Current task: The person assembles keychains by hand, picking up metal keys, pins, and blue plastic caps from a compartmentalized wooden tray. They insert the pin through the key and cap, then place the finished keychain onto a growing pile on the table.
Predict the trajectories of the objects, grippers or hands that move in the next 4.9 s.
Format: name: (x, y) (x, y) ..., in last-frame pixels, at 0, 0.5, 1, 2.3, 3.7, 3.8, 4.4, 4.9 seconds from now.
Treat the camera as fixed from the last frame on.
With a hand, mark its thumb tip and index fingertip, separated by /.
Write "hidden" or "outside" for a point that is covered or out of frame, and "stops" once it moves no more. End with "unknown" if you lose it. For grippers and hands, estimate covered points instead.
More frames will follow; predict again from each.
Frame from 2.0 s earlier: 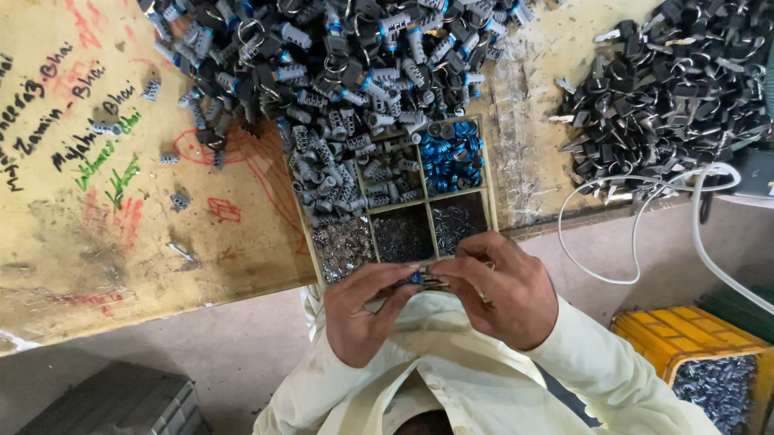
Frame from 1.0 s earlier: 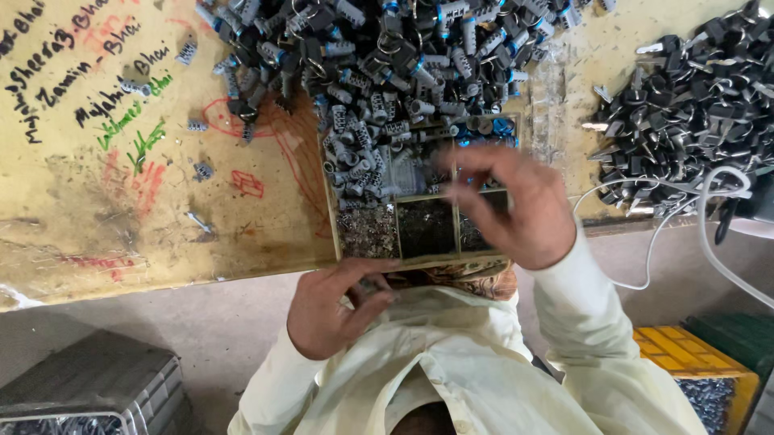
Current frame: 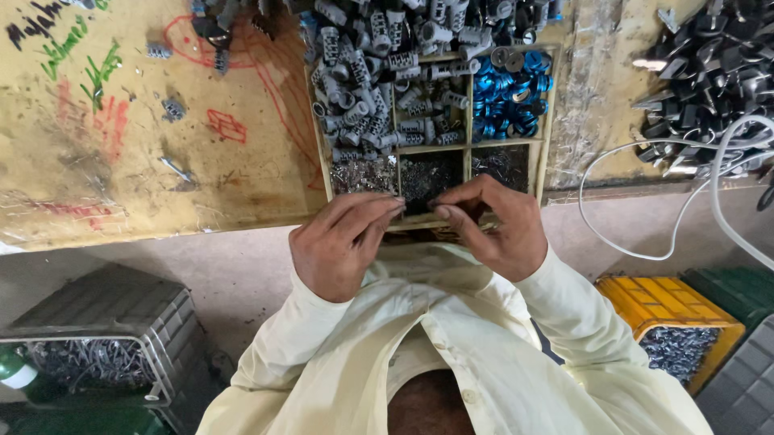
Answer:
grey lock cylinder: hidden hidden hidden hidden (441, 168) (442, 235) (445, 231) (461, 243)
small metal plate with spring: (400, 202) (445, 215) (448, 220) (493, 216) (408, 222) (426, 230) hidden hidden
left hand: (392, 217)/(390, 205) (433, 225)/(432, 209) (437, 225)/(443, 208) (479, 223)/(488, 216) (399, 228)/(398, 216) (412, 236)/(410, 226) (435, 242)/(417, 228) (445, 258)/(445, 232)
right hand: (447, 212)/(450, 202) (464, 219)/(467, 215) (466, 218)/(462, 217) (509, 222)/(522, 211) (446, 181)/(457, 159) (453, 240)/(463, 215) (460, 227)/(456, 213) (445, 250)/(464, 240)

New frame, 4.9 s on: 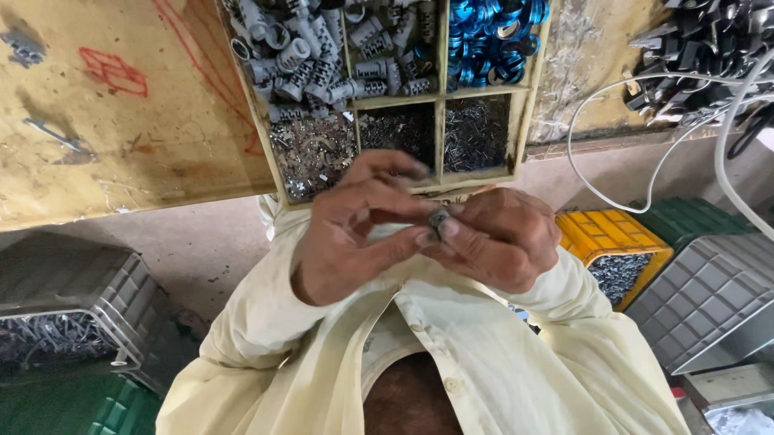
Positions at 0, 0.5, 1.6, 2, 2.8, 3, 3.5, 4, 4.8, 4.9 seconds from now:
grey lock cylinder: (438, 222) (415, 193) (433, 193) (436, 198) (453, 240) (462, 235) (461, 198) (404, 185) hidden hidden
blue cap: hidden hidden (483, 110) (444, 182) (454, 242) (464, 236) (466, 199) (409, 183) hidden hidden
black-headed keys on a ring: hidden hidden hidden hidden hidden hidden (583, 91) (639, 162) (458, 198) (487, 192)
left hand: (419, 243)/(418, 211) (408, 218)/(415, 183) (435, 211)/(447, 171) (432, 213)/(452, 186) (434, 255)/(448, 230) (455, 249)/(467, 221) (445, 204)/(452, 182) (376, 182)/(384, 162) (354, 192)/(364, 187) (349, 193)/(350, 170)
right hand: (419, 229)/(442, 220) (510, 79)/(520, 69) (486, 118)/(523, 105) (461, 190)/(472, 178) (469, 242)/(471, 222) (480, 244)/(475, 218) (600, 119)/(630, 95) (763, 147)/(706, 136) (478, 210)/(499, 180) (473, 231)/(485, 199)

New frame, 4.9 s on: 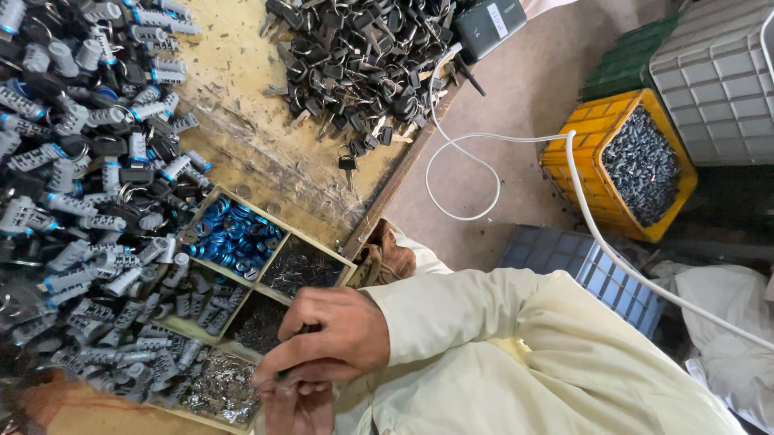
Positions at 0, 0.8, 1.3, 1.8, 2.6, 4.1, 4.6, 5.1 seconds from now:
black-headed keys on a ring: (302, 332) (325, 187) stops
small metal plate with spring: hidden hidden hidden (236, 403) (277, 368) (275, 375) (271, 338) (257, 346)
left hand: (287, 371)/(280, 353) (237, 386)/(223, 384) (231, 406)/(220, 403) (239, 407)/(224, 407) (255, 410)/(253, 390) (282, 396)/(270, 384) (277, 338)/(285, 327) (262, 348)/(275, 336)
right hand: (293, 376)/(270, 364) (263, 335)/(241, 331) (268, 361)/(248, 356) (268, 372)/(255, 366) (301, 344)/(296, 337) (292, 307)/(285, 296) (287, 346)/(270, 348) (275, 354)/(258, 357)

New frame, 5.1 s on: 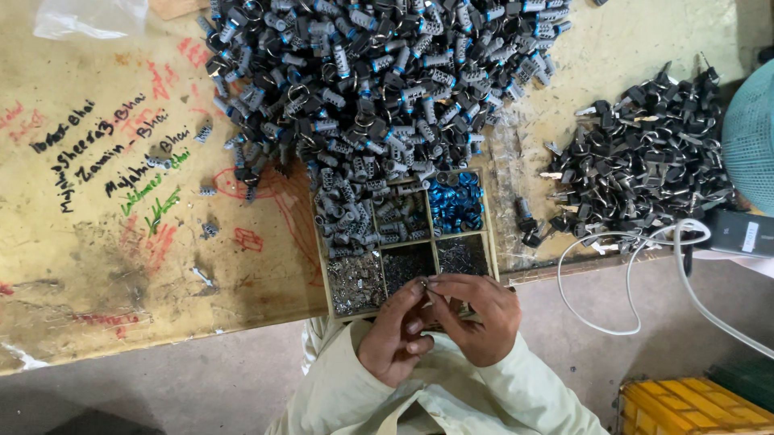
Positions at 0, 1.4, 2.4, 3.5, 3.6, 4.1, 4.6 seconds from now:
small metal plate with spring: (423, 283) (414, 289) (390, 308) hidden hidden hidden hidden
left hand: (414, 288)/(424, 290) (407, 292)/(410, 296) (388, 314)/(385, 303) (411, 315)/(397, 308) (420, 325)/(415, 302) (413, 331)/(417, 313) (419, 318)/(428, 294)
right hand: (436, 297)/(441, 286) (428, 305)/(428, 296) (416, 220)/(410, 205) (430, 314)/(419, 299) (430, 307)/(435, 288) (469, 222)/(474, 218) (446, 303)/(451, 285)

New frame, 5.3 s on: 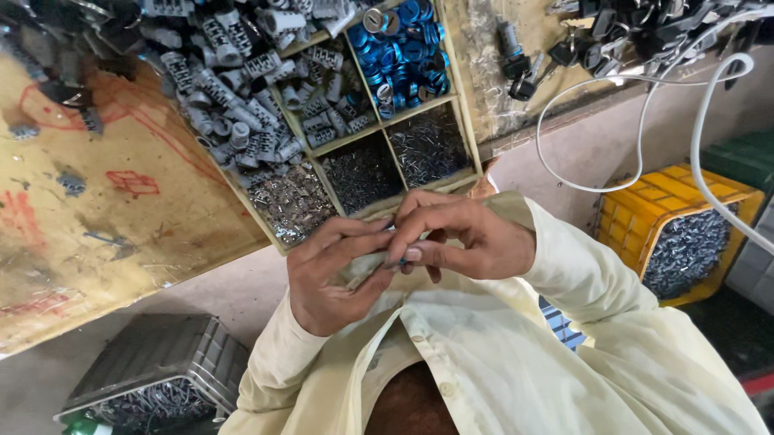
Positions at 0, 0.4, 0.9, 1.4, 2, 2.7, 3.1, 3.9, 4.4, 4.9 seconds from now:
grey lock cylinder: (509, 39) (509, 39) (509, 39) (456, 237) (406, 178) hidden hidden hidden hidden hidden
blue cap: (514, 54) (514, 54) (514, 54) (458, 236) (406, 173) hidden hidden hidden hidden hidden
black-headed keys on a ring: (520, 79) (520, 79) (520, 79) (439, 208) (410, 215) hidden hidden hidden hidden hidden
grey lock cylinder: (392, 248) (399, 250) (421, 228) (380, 205) (373, 225) hidden hidden hidden hidden hidden
blue cap: (399, 262) (405, 255) (426, 228) (386, 206) hidden hidden hidden hidden hidden hidden
small metal plate with spring: hidden hidden hidden hidden hidden hidden hidden (347, 228) (387, 222) (391, 221)
left hand: (389, 268)/(387, 233) (402, 267)/(395, 239) (422, 238)/(422, 209) (416, 247)/(422, 224) (379, 233)/(386, 223) (306, 236)/(297, 227) (316, 242)/(303, 231) (339, 244)/(328, 229) (372, 235)/(377, 217) (375, 233)/(381, 215)
right hand: (414, 257)/(394, 259) (416, 254)/(382, 228) (490, 135)/(513, 89) (459, 229)/(458, 198) (411, 233)/(410, 215) (366, 205)/(352, 192) (372, 215)/(366, 198) (382, 221)/(370, 201) (409, 223)/(408, 210) (409, 222)/(408, 216)

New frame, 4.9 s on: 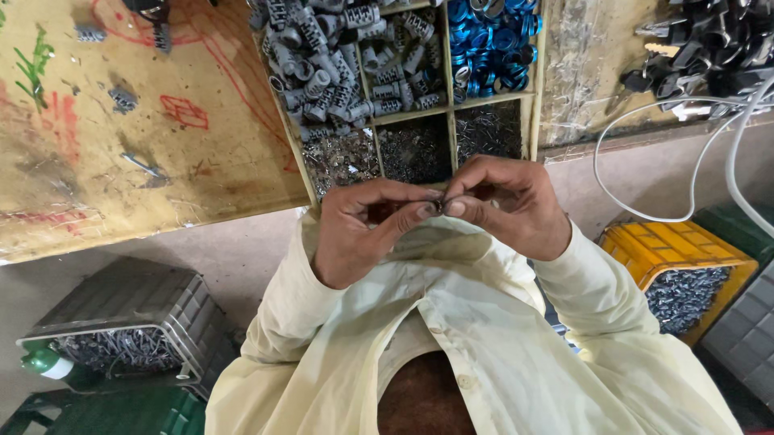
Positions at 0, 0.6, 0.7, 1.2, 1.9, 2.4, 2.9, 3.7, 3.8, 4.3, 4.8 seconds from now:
grey lock cylinder: hidden hidden hidden hidden hidden hidden hidden (436, 206) (428, 208) (413, 203) (417, 228)
small metal plate with spring: (439, 204) (429, 199) (433, 199) (476, 183) (476, 175) (399, 197) (344, 195) (407, 208) (409, 209) hidden hidden
left hand: (423, 212)/(431, 195) (427, 207)/(433, 200) (430, 204)/(436, 195) (465, 188)/(478, 178) (461, 186)/(470, 178) (395, 211)/(395, 194) (335, 202)/(344, 191) (399, 220)/(388, 209) (408, 218)/(390, 210) (414, 217)/(390, 205) (401, 239)/(417, 204)
right hand: (456, 209)/(454, 203) (488, 152)/(493, 146) (488, 156)/(494, 146) (487, 194)/(505, 187) (483, 187)/(501, 181) (431, 210)/(409, 202) (375, 67)/(373, 36) (444, 212)/(444, 191) (443, 207)/(446, 192) (440, 202)/(423, 193) (423, 228)/(420, 235)

